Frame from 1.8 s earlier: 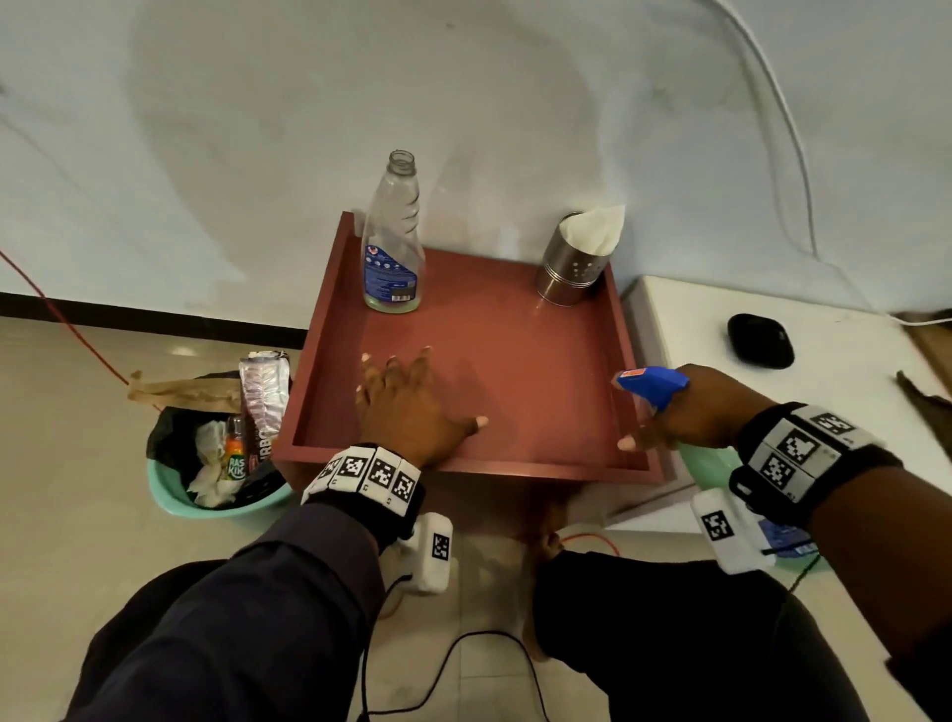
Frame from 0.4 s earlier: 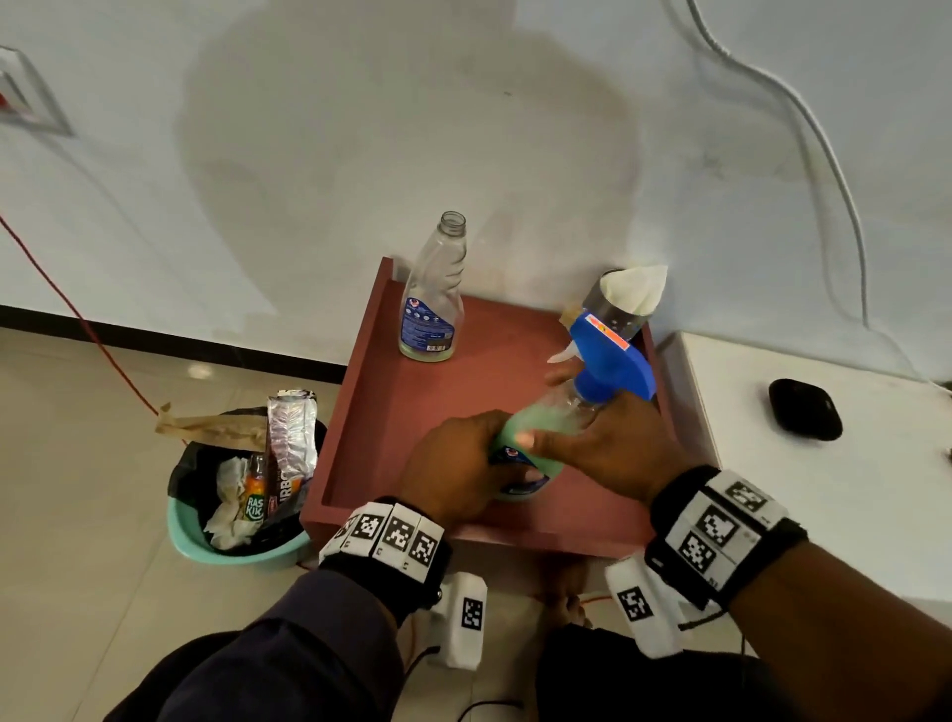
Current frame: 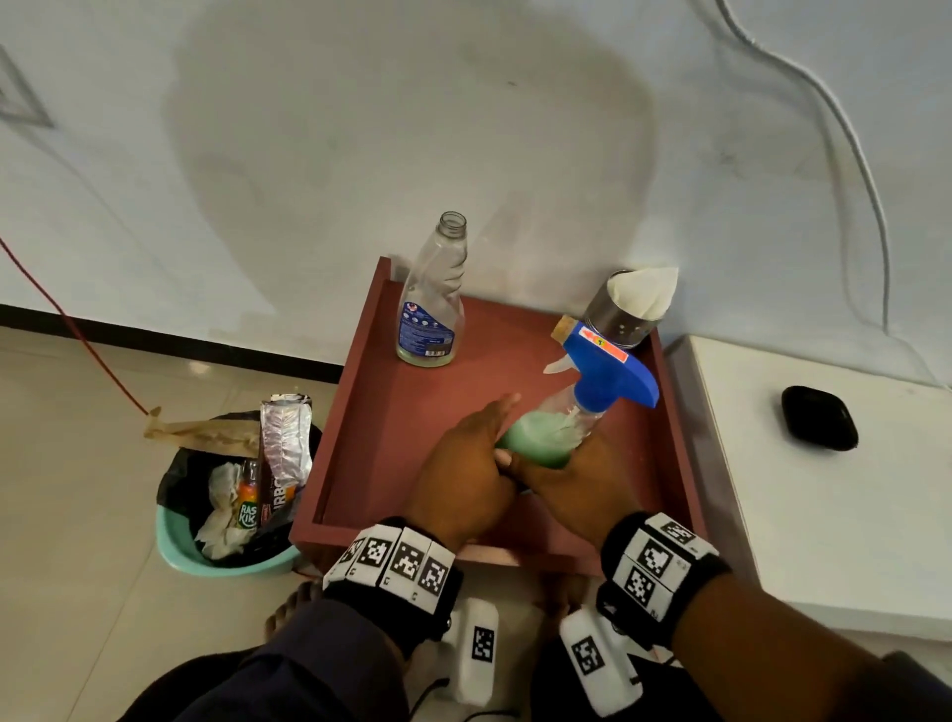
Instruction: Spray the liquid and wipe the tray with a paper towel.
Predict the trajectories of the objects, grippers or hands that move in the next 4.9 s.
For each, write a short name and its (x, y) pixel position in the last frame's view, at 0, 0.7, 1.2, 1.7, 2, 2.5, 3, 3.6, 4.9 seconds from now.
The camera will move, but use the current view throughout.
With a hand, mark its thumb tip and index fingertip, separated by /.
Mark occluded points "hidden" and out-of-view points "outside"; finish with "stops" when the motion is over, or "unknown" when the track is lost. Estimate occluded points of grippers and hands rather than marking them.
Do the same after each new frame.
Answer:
spray bottle of green liquid with blue trigger: (565, 417) (574, 260) (521, 243) stops
white paper towel sheet: hidden hidden hidden (585, 271) (583, 270) (573, 269) (505, 428) (505, 485) (520, 439)
left hand: (520, 466)/(519, 397) (552, 474)/(534, 441) (452, 461)/(444, 428) (474, 459)/(466, 431) (470, 456)/(462, 430) (477, 452)/(469, 427) (504, 430)/(471, 347) (478, 454)/(474, 442) (510, 368)/(495, 370)
right hand: (497, 455)/(514, 436) (530, 278)/(569, 273) (517, 283)/(518, 292) (578, 283)/(615, 290) (579, 294)/(600, 282) (583, 272)/(588, 268) (531, 401)/(538, 394) (524, 457)/(535, 449) (475, 496)/(525, 429)

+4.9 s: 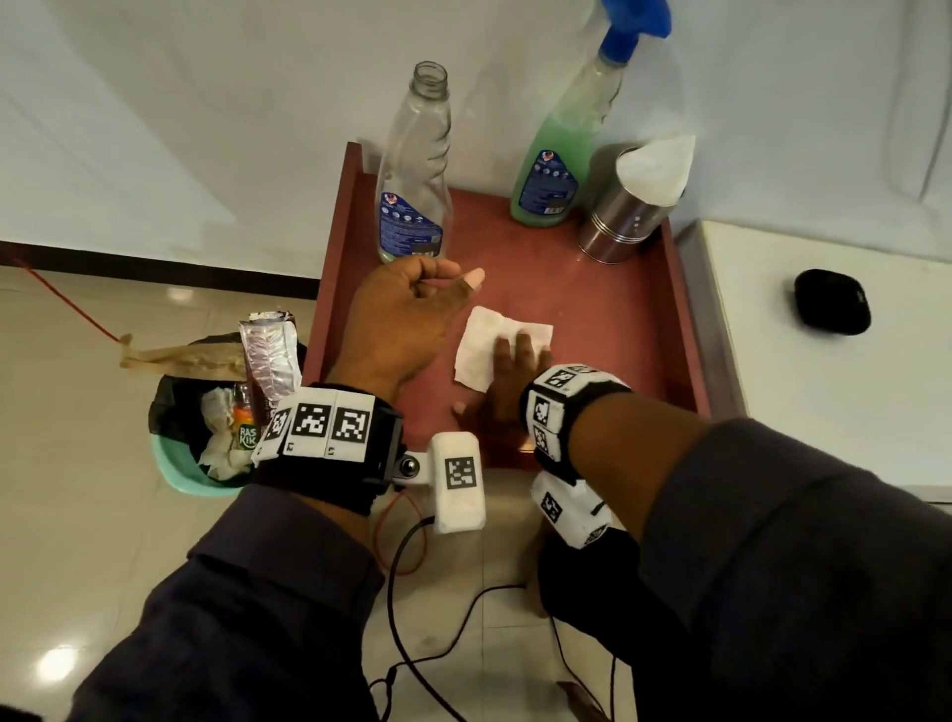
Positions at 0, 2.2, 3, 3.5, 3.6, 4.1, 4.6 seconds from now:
white paper towel sheet: (498, 347) (510, 298) (382, 376) (544, 353) (448, 334) (444, 281) (527, 248)
left hand: (477, 266)/(462, 271) (349, 250)/(347, 253) (375, 318)/(370, 305) (384, 300)/(366, 286) (374, 283)/(361, 287) (368, 315)/(350, 287) (386, 320)/(366, 299)
right hand: (453, 407)/(504, 336) (465, 352)/(474, 334) (349, 461)/(359, 400) (455, 377)/(520, 353) (371, 398)/(433, 339) (378, 355)/(425, 292) (471, 279)/(532, 250)

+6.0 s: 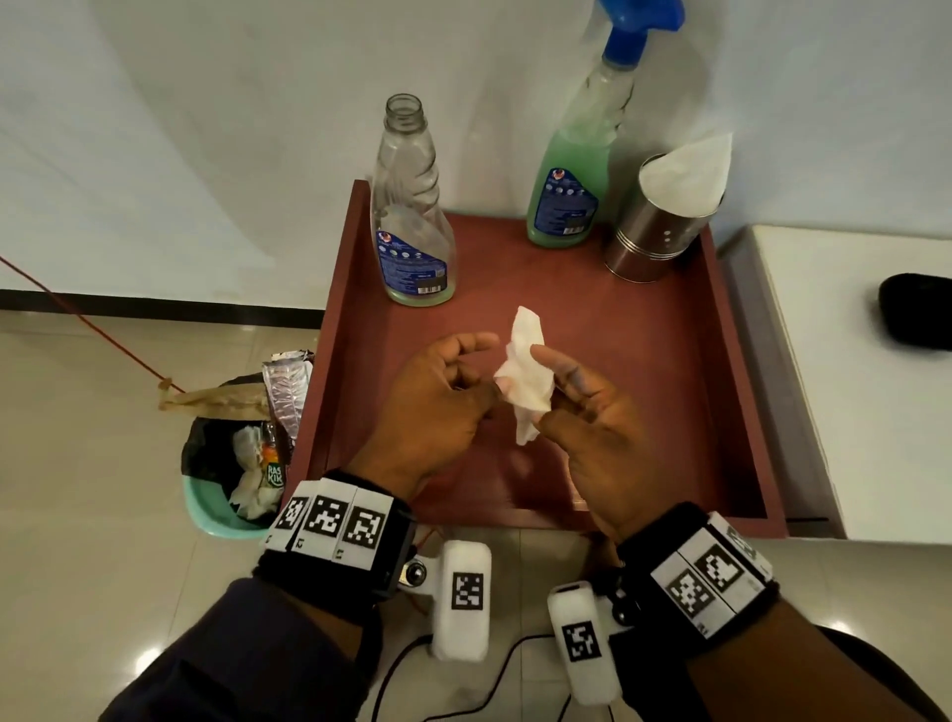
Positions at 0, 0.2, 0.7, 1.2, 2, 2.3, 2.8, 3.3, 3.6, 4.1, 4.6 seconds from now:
white paper towel sheet: (525, 375) (493, 403) (510, 404) (519, 401) (362, 366) (242, 415) (297, 482) stops
empty clear uncapped bottle with blue label: (411, 208) (411, 208) (411, 208) (411, 208) (411, 208) (411, 208) (411, 208) (411, 208) (410, 222) (74, 328) (217, 462)
left hand: (504, 379)/(498, 336) (489, 381)/(499, 313) (454, 312)/(490, 308) (505, 363)/(499, 331) (339, 345)/(332, 341) (211, 413)/(212, 406) (248, 417)/(245, 408) (415, 234)/(357, 135) (421, 212)/(394, 188) (100, 300)/(50, 293) (181, 430)/(138, 424)
right hand: (532, 416)/(532, 353) (558, 410)/(558, 328) (540, 411)/(522, 367) (527, 408)/(536, 373) (539, 387)/(549, 395) (528, 405)/(536, 416) (514, 404)/(524, 415) (443, 264)/(470, 179) (412, 269)/(414, 171) (261, 362)/(278, 273) (279, 463)/(269, 378)

